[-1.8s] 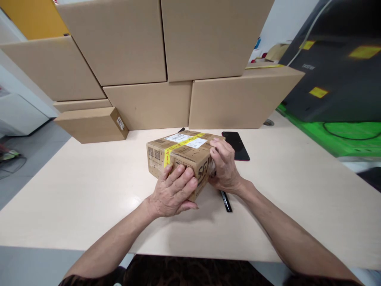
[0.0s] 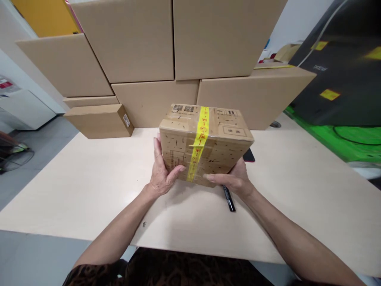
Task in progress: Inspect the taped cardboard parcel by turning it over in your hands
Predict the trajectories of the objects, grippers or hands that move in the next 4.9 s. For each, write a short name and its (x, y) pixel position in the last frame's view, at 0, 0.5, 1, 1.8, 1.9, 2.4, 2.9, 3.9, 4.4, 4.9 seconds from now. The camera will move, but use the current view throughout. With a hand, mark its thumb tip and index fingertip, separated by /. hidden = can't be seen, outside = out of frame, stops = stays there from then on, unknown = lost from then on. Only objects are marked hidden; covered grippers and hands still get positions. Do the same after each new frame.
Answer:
cardboard parcel with yellow tape: (203, 144) (211, 136) (199, 135) (198, 146) (198, 145) (200, 151) (188, 151) (215, 168) (199, 155) (180, 145)
left hand: (184, 170)/(156, 139) (180, 170)/(161, 141) (186, 170)/(156, 135) (187, 171)/(185, 157) (185, 171)/(190, 164) (190, 186)/(177, 155) (164, 147)/(165, 134) unknown
right hand: (206, 176)/(220, 133) (215, 161)/(216, 146) (219, 152)/(212, 145) (235, 135)/(222, 137) (232, 135)/(223, 141) (222, 146)/(218, 142) (220, 140)/(215, 147) (226, 146)/(226, 157) (211, 151)/(211, 154) (210, 152)/(204, 147)

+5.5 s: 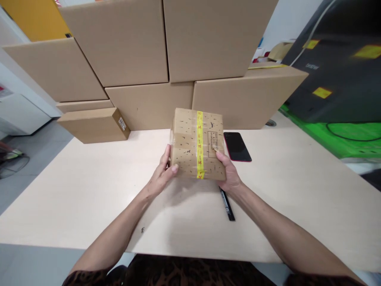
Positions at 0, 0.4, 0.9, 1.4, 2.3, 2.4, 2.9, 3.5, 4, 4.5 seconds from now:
cardboard parcel with yellow tape: (198, 144) (195, 141) (197, 148) (205, 146) (182, 143) (184, 145) (183, 145) (184, 147) stops
black marker pen: (227, 203) (227, 203) (227, 203) (227, 203) (227, 203) (227, 203) (230, 207) (293, 212) hidden hidden
left hand: (176, 167)/(171, 143) (174, 168)/(174, 145) (177, 166)/(176, 143) (188, 181)/(177, 146) (178, 175)/(148, 137) (177, 176)/(149, 138) (176, 178)/(149, 137) stops
right hand: (213, 151)/(207, 149) (217, 147)/(207, 149) (214, 149)/(204, 147) (222, 151)/(214, 135) (209, 159)/(204, 156) (214, 167)/(204, 166) (234, 186)/(224, 191) (233, 175)/(233, 179) (235, 159)/(231, 160) (227, 147)/(227, 147)

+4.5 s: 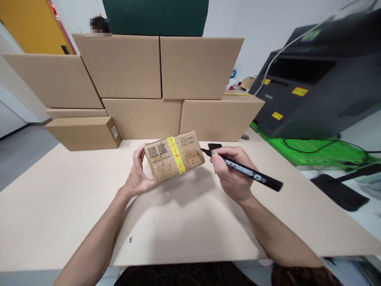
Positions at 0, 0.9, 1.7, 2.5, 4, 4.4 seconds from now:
black marker pen: (243, 169) (208, 193) (201, 194) stops
smartphone with red case: (215, 148) (215, 148) (214, 153) (221, 146) (208, 150) (218, 156)
right hand: (209, 154)/(209, 153) (210, 185)/(201, 188) (209, 157)/(223, 150) (222, 149)/(229, 140) (213, 152)/(217, 143) (216, 150)/(224, 156)

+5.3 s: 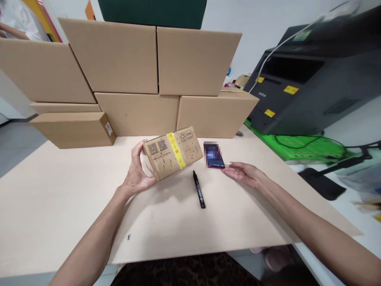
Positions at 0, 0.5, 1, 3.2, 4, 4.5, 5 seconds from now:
cardboard parcel with yellow tape: (173, 153) (172, 152) (171, 152) (166, 151) (171, 153) (173, 159) (183, 150)
black marker pen: (199, 189) (200, 190) (217, 178) (200, 176) stops
left hand: (164, 182)/(142, 142) (164, 181)/(142, 142) (162, 179)/(140, 142) (161, 170)/(142, 137) (163, 174)/(143, 137) (154, 169)/(153, 148) (158, 167)/(157, 146)
right hand: (230, 166)/(230, 163) (205, 191)/(194, 190) (210, 178)/(207, 182) unknown

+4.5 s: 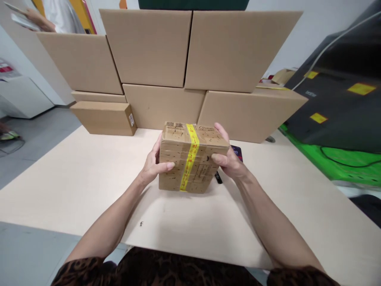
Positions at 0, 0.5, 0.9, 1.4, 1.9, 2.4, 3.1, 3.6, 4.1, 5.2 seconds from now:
cardboard parcel with yellow tape: (191, 156) (203, 148) (197, 153) (204, 148) (197, 145) (196, 151) (191, 159) (185, 146) (184, 148) (185, 159)
left hand: (171, 164)/(171, 142) (175, 162)/(175, 140) (154, 139)/(171, 142) (169, 149)/(182, 156) (165, 148)/(171, 141) (164, 148)/(173, 143) (165, 146)/(168, 140) (158, 139)/(165, 135) (158, 142)/(166, 137) (155, 142)/(166, 149)
right hand: (211, 155)/(216, 123) (231, 132)/(226, 133) (232, 140)/(232, 125) (228, 150)/(237, 116) (218, 138)/(220, 135) (218, 140)/(221, 135) (217, 137)/(215, 126) (204, 148)/(202, 133) unknown

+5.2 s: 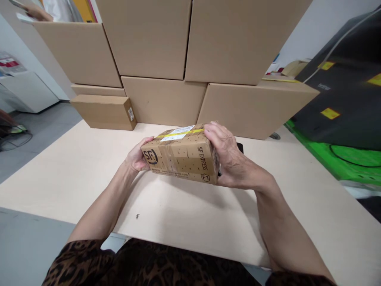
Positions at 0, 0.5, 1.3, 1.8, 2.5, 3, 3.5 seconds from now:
cardboard parcel with yellow tape: (182, 154) (187, 146) (186, 137) (188, 143) (193, 138) (184, 139) (194, 147)
left hand: (153, 137)/(164, 144) (139, 130)/(158, 127) (157, 141)/(162, 128) (156, 140)/(163, 126) (164, 141)/(164, 129) (161, 145)/(153, 120) (167, 147)/(166, 129)
right hand: (199, 177)/(203, 129) (207, 156)/(221, 111) (210, 135)/(208, 133) (218, 128)/(205, 129) (212, 141)/(222, 119) (211, 137)/(210, 123) (215, 136)/(217, 123)

